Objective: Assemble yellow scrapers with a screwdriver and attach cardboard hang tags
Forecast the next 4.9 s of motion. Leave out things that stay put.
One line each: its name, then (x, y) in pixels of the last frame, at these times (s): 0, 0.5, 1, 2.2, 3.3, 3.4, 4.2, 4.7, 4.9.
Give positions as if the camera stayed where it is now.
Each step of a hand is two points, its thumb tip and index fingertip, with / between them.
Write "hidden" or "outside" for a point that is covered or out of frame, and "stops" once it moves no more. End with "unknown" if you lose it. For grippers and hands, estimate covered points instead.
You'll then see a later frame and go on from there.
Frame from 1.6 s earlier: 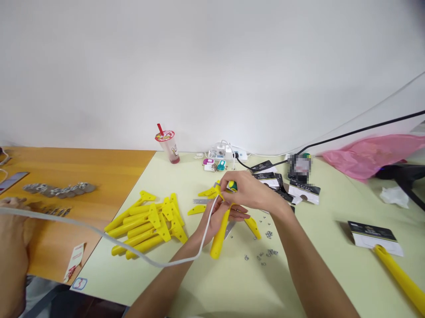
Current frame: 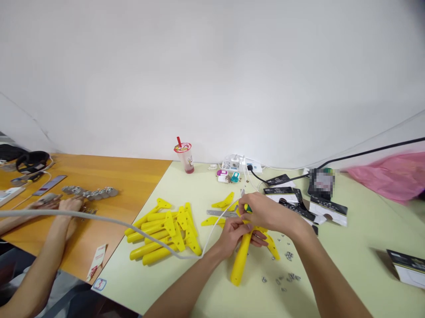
yellow scraper with metal blade: (244, 247) (256, 264) (259, 254) (256, 191) (236, 257) (236, 256) (239, 255) stops
green and yellow screwdriver: (247, 208) (249, 212) (271, 211) (284, 195) (300, 226) (298, 240) (301, 277) (283, 270) (278, 274)
left hand: (253, 226)/(259, 227) (264, 231)/(261, 234) (276, 228)/(270, 232) (267, 203)/(268, 213) (249, 236)/(248, 241) (249, 236)/(247, 242) (252, 238)/(248, 243) (249, 232)/(245, 237) (249, 233)/(245, 237)
right hand: (249, 217)/(244, 218) (256, 225)/(248, 223) (263, 215)/(253, 211) (262, 192)/(260, 195) (280, 231)/(282, 232) (285, 250)/(285, 246) (290, 278)/(284, 275) (273, 274)/(271, 271) (267, 275)/(265, 277)

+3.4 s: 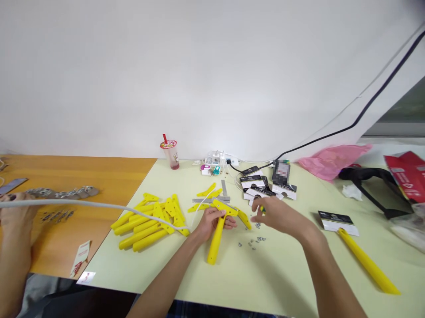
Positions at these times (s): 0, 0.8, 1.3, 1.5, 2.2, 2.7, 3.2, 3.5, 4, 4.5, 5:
yellow scraper with metal blade: (218, 229) (221, 228) (221, 226) (221, 227) (221, 227) (221, 227) (220, 228) (220, 225) (220, 221) (221, 220) (221, 218)
green and yellow screwdriver: (262, 209) (266, 238) (254, 236) (250, 239) (245, 236) (247, 238) (248, 231) (234, 201) (226, 196) (229, 194) (233, 190)
left hand: (228, 211)/(227, 217) (230, 212)/(228, 218) (228, 209)/(225, 215) (228, 209)/(225, 215) (229, 209)/(227, 217) (229, 209)/(225, 216) (228, 208)/(224, 215) (225, 206)/(227, 211) (223, 203)/(225, 208) stops
right hand: (254, 217)/(254, 215) (258, 240)/(255, 239) (247, 240)/(246, 239) (243, 242)/(241, 244) (245, 236)/(240, 239) (244, 236)/(241, 237) (247, 229)/(242, 232) (235, 205)/(232, 207) (231, 201)/(228, 204) (229, 203)/(226, 198) (229, 200)/(229, 199)

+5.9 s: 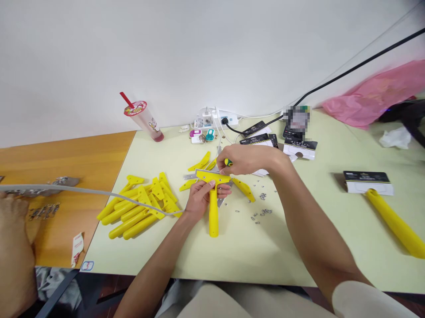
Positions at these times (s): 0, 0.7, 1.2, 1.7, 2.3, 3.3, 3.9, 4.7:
yellow scraper with metal blade: (213, 200) (209, 199) (210, 183) (209, 155) (212, 147) (203, 183) (203, 189) (201, 189)
green and yellow screwdriver: (228, 163) (222, 166) (231, 152) (240, 134) (226, 138) (240, 126) (207, 144) (205, 144)
left hand: (216, 180)/(217, 187) (211, 179)/(216, 185) (204, 178)/(201, 168) (220, 169)/(208, 144) (211, 163)/(214, 144) (208, 168)/(204, 154) (205, 173)/(201, 163) (205, 173)/(200, 167)
right hand: (226, 175)/(226, 174) (217, 179)/(220, 176) (220, 164)/(223, 162) (218, 144)/(224, 146) (212, 148)/(212, 141) (214, 118)/(218, 120) (200, 149)/(199, 143) (198, 152)/(197, 147)

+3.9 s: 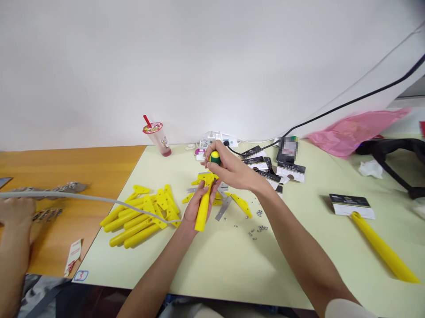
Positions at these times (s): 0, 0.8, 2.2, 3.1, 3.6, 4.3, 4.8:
yellow scraper with metal blade: (205, 201) (204, 200) (210, 205) (210, 205) (211, 206) (212, 208) (214, 209)
green and yellow screwdriver: (214, 161) (213, 161) (215, 159) (215, 159) (214, 160) (209, 168) (214, 168)
left hand: (209, 186)/(205, 177) (208, 186)/(204, 181) (215, 192)/(209, 185) (216, 192)/(210, 184) (217, 193)/(210, 186) (220, 194)/(212, 189) (221, 195)/(211, 189)
right hand: (209, 164)/(208, 159) (207, 166)/(207, 162) (209, 162)/(210, 156) (210, 164)/(210, 157) (207, 165)/(208, 159) (207, 173)/(201, 169) (213, 172)/(204, 168)

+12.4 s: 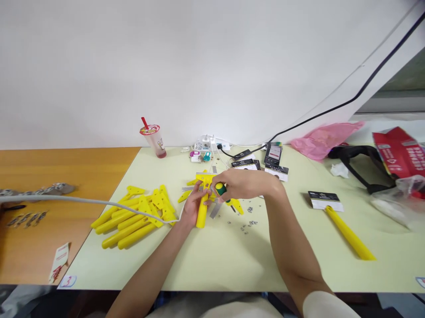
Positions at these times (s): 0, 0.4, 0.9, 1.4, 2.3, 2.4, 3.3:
green and yellow screwdriver: (220, 190) (215, 196) (216, 197) (227, 178) (226, 162) stops
right hand: (219, 202)/(217, 195) (215, 209)/(211, 203) (213, 215)/(213, 206) (223, 188)/(225, 184) (222, 169)/(221, 164) stops

